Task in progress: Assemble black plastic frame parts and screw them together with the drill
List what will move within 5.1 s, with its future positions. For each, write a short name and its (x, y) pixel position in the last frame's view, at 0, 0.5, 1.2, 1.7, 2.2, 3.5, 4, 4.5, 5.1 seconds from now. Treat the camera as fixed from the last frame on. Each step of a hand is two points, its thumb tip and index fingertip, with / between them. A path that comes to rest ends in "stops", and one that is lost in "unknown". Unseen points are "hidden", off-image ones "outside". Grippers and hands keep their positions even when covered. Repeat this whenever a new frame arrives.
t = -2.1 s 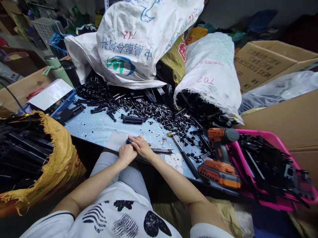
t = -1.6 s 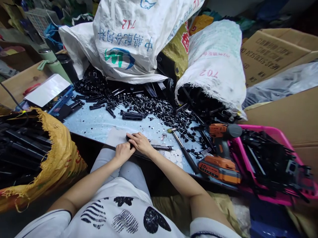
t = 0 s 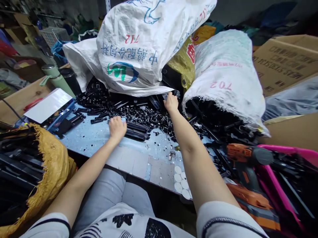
short black plastic link: hidden (115, 134) (145, 159) (138, 154) hidden (125, 156) (123, 158) (136, 170) (136, 169)
black plastic channel piece: (166, 97) (150, 165) (155, 171) (148, 166) (146, 169) (140, 160) (139, 162) (145, 161) (147, 161)
long black plastic arm: hidden hidden hidden hidden (192, 122) (152, 173) (153, 171) (161, 168) (165, 173)
left hand: (127, 122)/(121, 119) (117, 134)/(113, 130) (143, 164)/(146, 154) (136, 158)/(139, 149) (147, 171)/(153, 165) (146, 163)/(149, 159) (150, 176)/(148, 160) (161, 162)/(158, 153) (145, 144)/(144, 143)
right hand: (164, 100)/(170, 96) (161, 162)/(155, 155) (150, 164)/(145, 151) (151, 152)/(148, 141) (187, 116)/(185, 122) (156, 180)/(160, 173) (156, 175)/(159, 170) (161, 172)/(166, 169) (173, 139)/(173, 136)

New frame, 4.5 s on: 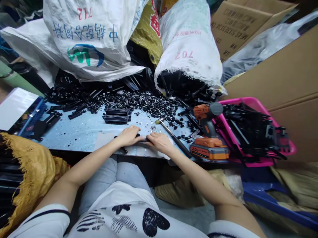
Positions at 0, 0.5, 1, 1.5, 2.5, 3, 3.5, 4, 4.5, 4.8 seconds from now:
short black plastic link: (123, 149) (122, 148) (122, 148) (124, 150) (134, 187) hidden hidden hidden hidden hidden
black plastic channel piece: (129, 138) (130, 139) (131, 139) (132, 140) (142, 198) (124, 142) (112, 127) stops
long black plastic arm: (145, 141) (149, 144) (149, 144) (145, 144) (155, 193) hidden hidden hidden hidden hidden
short black plastic link: hidden hidden hidden hidden hidden hidden (75, 116) (123, 135) stops
black plastic channel piece: hidden hidden hidden hidden hidden (120, 94) (118, 99) (143, 138) (133, 137) (138, 142)
left hand: (143, 136)/(140, 129) (125, 123)/(125, 124) (121, 138)/(120, 136) (129, 147)/(133, 139) (124, 181)/(135, 182) (123, 142)/(125, 136) (73, 118)/(72, 117) (124, 137)/(125, 131) (124, 135)/(127, 127) (122, 137)/(125, 128)
right hand: (144, 144)/(149, 141) (152, 115)/(152, 113) (144, 134)/(143, 132) (142, 137)/(141, 138) (144, 193)/(147, 177) (119, 91)/(120, 93) (121, 104)/(124, 103) (141, 130)/(148, 123) (126, 148)/(121, 137) (135, 135)/(132, 127)

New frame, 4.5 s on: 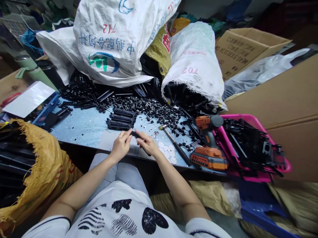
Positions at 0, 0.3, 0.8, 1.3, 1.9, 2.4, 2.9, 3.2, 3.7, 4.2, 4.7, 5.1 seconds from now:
short black plastic link: (132, 134) (131, 133) (133, 134) (133, 132) (121, 133) (114, 138) (114, 140) (115, 140) (116, 141) (116, 140) (114, 141) (114, 140)
black plastic channel piece: (139, 138) (142, 142) (140, 135) (137, 132) (131, 138) (129, 138) (129, 139) (132, 140) (134, 140) (131, 139) stops
long black plastic arm: hidden hidden hidden hidden hidden (189, 99) (151, 148) (154, 145) (155, 140) (144, 150) (140, 146) (140, 144)
left hand: (131, 134)/(134, 128) (130, 135)/(133, 128) (132, 139)/(135, 132) (131, 135)/(135, 126) (126, 141)/(128, 131) (125, 140)/(131, 137) (131, 142)/(132, 138) (132, 143)/(133, 138) (134, 142)/(135, 136) (135, 141)/(136, 138) (136, 149)/(134, 137) (134, 146)/(134, 138)
right hand: (132, 146)/(127, 136) (141, 135)/(138, 128) (136, 140)/(134, 128) (135, 138)/(136, 124) (155, 110)/(155, 105) (184, 101)/(183, 101) (149, 151)/(148, 148) (157, 156)/(150, 152) (151, 144)/(155, 143) (144, 153)/(147, 149) (140, 148)/(143, 146) (139, 146)/(142, 144)

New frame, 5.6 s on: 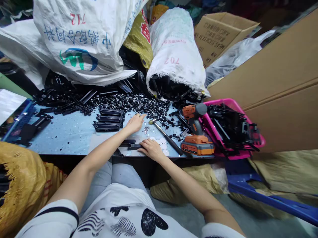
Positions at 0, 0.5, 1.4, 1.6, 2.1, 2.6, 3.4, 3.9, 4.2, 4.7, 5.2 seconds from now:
short black plastic link: (118, 152) (118, 152) (116, 154) hidden hidden hidden (121, 171) hidden hidden hidden hidden
black plastic channel piece: (126, 141) (126, 141) (121, 145) (125, 145) (126, 144) (120, 148) (131, 174) (117, 145) (111, 133) (107, 136) (107, 136)
long black plastic arm: (140, 147) (143, 148) (137, 148) (135, 147) (137, 146) (133, 147) (141, 175) hidden hidden hidden hidden
short black plastic link: hidden hidden hidden hidden hidden hidden hidden hidden hidden (62, 109) (114, 132)
black plastic channel piece: hidden hidden hidden hidden hidden hidden hidden hidden (137, 77) (135, 76) (124, 139)
left hand: (142, 122)/(144, 118) (113, 130)/(113, 128) (117, 147)/(119, 141) (126, 150)/(128, 142) (128, 145)/(124, 141) (122, 139)/(114, 144) (122, 161)/(121, 162) (121, 153)/(122, 144) (110, 137)/(111, 129) (73, 110)/(72, 109) (115, 136)/(114, 130)
right hand: (139, 149)/(140, 145) (161, 123)/(162, 121) (135, 142)/(133, 142) (135, 149)/(132, 142) (136, 148)/(142, 143) (132, 151)/(142, 147) (144, 169)/(146, 163) (117, 122)/(117, 117) (136, 84)/(140, 82) (134, 81)/(138, 79) (120, 130)/(118, 122)

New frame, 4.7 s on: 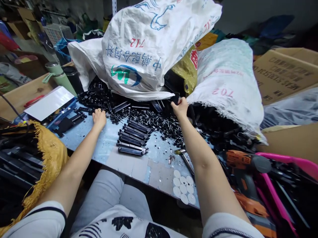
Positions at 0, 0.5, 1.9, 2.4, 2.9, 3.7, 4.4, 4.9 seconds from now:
short black plastic link: (96, 112) (141, 156) hidden (123, 163) (124, 162) (128, 162) (134, 172) (132, 171)
black plastic channel piece: (176, 99) (151, 169) (141, 173) (140, 168) (140, 169) (145, 169) (147, 169) (144, 168)
long black plastic arm: hidden hidden hidden (168, 168) (155, 183) (160, 178) (169, 189) (160, 183)
left hand: (105, 115)/(104, 114) (142, 161)/(141, 151) (138, 174)/(142, 165) (140, 166)/(143, 163) (150, 189)/(149, 167) (155, 180)/(156, 167) (141, 150)/(140, 144) (133, 158)/(135, 153)
right hand: (172, 102)/(176, 102) (149, 157)/(146, 144) (177, 125)/(177, 127) (170, 173)/(165, 169) (156, 184)/(159, 180) (159, 180)/(162, 177) (191, 158)/(191, 156) (161, 175)/(159, 173)

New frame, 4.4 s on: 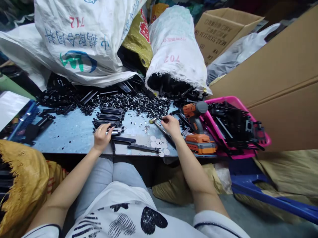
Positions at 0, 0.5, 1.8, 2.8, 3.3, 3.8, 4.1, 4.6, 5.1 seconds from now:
orange cordless drill: (197, 126) (197, 126) (197, 126) (195, 129) (150, 104) (117, 97) (97, 92) (91, 103) (80, 117)
short black plastic link: (113, 147) (111, 147) (122, 187) hidden hidden hidden hidden hidden hidden
black plastic channel piece: (124, 140) (121, 140) (132, 196) (108, 143) hidden hidden hidden hidden hidden
long black plastic arm: (144, 148) (137, 147) (145, 190) hidden hidden hidden hidden hidden hidden
left hand: (114, 127)/(113, 123) (110, 137)/(111, 132) (115, 176)/(124, 177) (117, 145)/(114, 132) (120, 122)/(114, 114) (122, 121)/(116, 112) (122, 121)/(116, 113) (118, 136)/(111, 124) (117, 138)/(112, 126)
right hand: (158, 121)/(159, 119) (136, 140)/(135, 140) (150, 189)/(146, 178) (180, 117)/(184, 121) (146, 106)/(147, 100) unknown

